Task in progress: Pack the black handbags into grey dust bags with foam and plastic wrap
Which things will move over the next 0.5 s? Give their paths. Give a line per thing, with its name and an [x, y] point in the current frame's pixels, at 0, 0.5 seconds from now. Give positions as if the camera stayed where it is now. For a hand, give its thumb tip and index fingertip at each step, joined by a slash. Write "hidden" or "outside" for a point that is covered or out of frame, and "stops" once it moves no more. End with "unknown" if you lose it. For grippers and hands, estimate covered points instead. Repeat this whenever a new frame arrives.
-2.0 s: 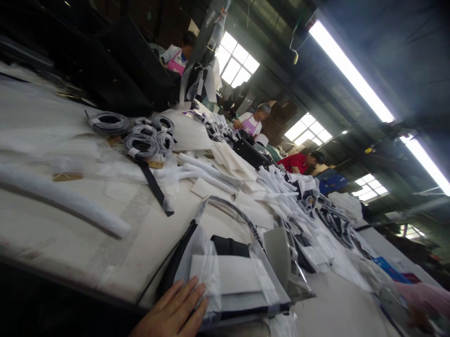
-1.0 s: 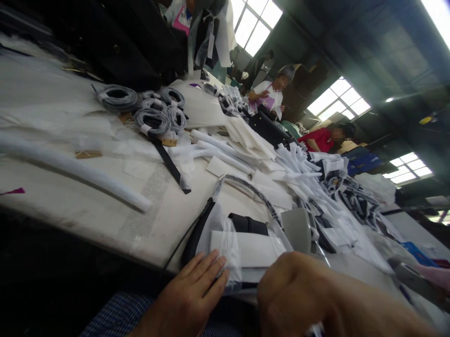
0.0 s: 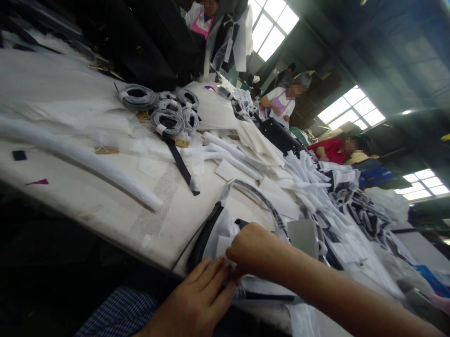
black handbag with plastic-wrapped handle: [243, 243] [253, 256]
right hand: [233, 279]/[238, 262] [229, 264]/[238, 240]

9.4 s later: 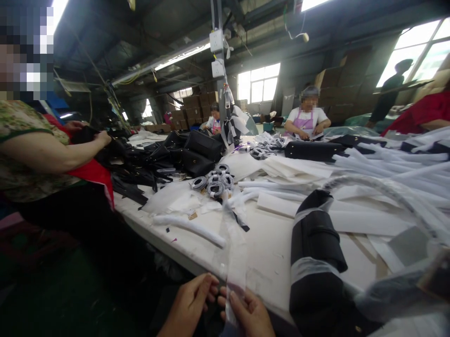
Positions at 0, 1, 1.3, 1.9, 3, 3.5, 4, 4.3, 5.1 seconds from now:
black handbag with plastic-wrapped handle: [330, 262] [338, 282] [343, 288] [336, 290] [344, 284] [335, 275] [334, 278] [333, 279] [319, 277]
translucent plastic strap sleeve: [235, 281] outside outside outside outside [276, 330] outside outside outside
left hand: [214, 280]/[225, 292] [301, 281]/[306, 290] [339, 317]/[335, 319] [297, 306]/[294, 306] outside [210, 273]/[211, 275] [214, 263]/[216, 264] [258, 304]/[273, 332] outside
right hand: [230, 291]/[225, 287] outside outside outside outside outside unknown

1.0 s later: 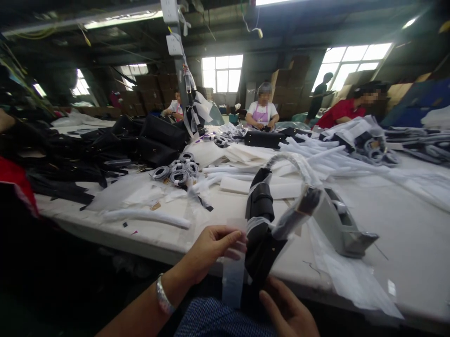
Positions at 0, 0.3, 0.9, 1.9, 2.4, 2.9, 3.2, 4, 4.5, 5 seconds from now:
black handbag with plastic-wrapped handle: [271, 229] [271, 231] [267, 233] [272, 229] [269, 226] [269, 228] [269, 229] [259, 229] [268, 233] [267, 230]
translucent plastic strap sleeve: [234, 271] [242, 286] [228, 294] [226, 286] [231, 275] [225, 285] [222, 292] [220, 322] [219, 326] [242, 309]
left hand: [244, 232]/[248, 238] [262, 245]/[263, 249] [239, 248]/[240, 252] [219, 297]/[220, 295] [175, 252]/[177, 253] [178, 242]/[180, 242] [214, 259]/[227, 277] [234, 316]/[227, 317] [234, 326]/[231, 323] [254, 291]/[256, 295]
right hand: [260, 293]/[257, 277] [257, 295]/[252, 285] [248, 301]/[244, 277] [224, 294]/[220, 294] [225, 292]/[224, 293] unknown

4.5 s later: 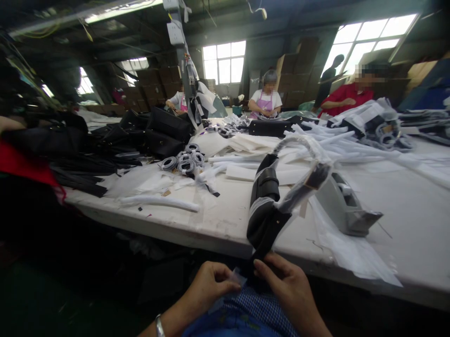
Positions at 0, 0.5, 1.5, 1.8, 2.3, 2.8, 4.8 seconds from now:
black handbag with plastic-wrapped handle: [273, 211] [271, 208] [274, 202] [270, 195] [267, 193] [266, 199] [271, 203]
translucent plastic strap sleeve: [229, 288] [249, 272] [256, 267] [256, 266] [264, 233] [260, 240] [264, 234]
left hand: [242, 288]/[239, 287] [260, 257]/[262, 263] [272, 234]/[265, 231] [266, 228]/[266, 227] [265, 235]/[270, 239] [255, 251]/[262, 243] [268, 235]/[263, 245]
right hand: [255, 262]/[254, 268] [275, 257]/[269, 245] [274, 226]/[269, 237] [270, 221]/[274, 244] [267, 223]/[265, 242] [267, 219]/[274, 245] [320, 229]/[316, 241]

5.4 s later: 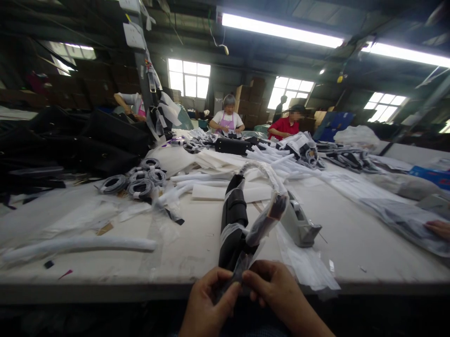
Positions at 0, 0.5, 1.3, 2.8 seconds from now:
black handbag with plastic-wrapped handle: [240, 232] [243, 234] [241, 229] [236, 219]
translucent plastic strap sleeve: [236, 279] [243, 275] [239, 278] [217, 260]
left hand: [243, 281]/[238, 287] [244, 282]/[240, 300] [244, 283]/[239, 292] [206, 256]/[206, 236]
right hand: [240, 270]/[245, 289] [244, 277]/[237, 280] [256, 288]/[235, 273] [246, 149]/[251, 153]

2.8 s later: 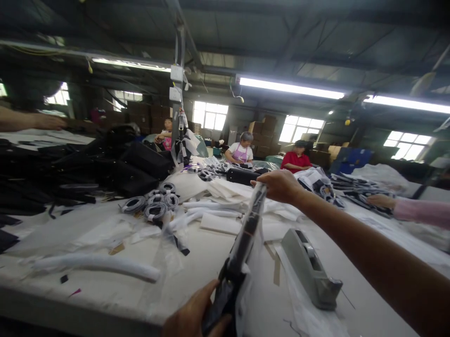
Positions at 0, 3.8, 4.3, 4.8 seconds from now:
black handbag with plastic-wrapped handle: [243, 257] hidden hidden [230, 274]
translucent plastic strap sleeve: [176, 234] [189, 242] [187, 280] outside
left hand: [209, 297]/[211, 272] [191, 239]/[190, 242] unknown

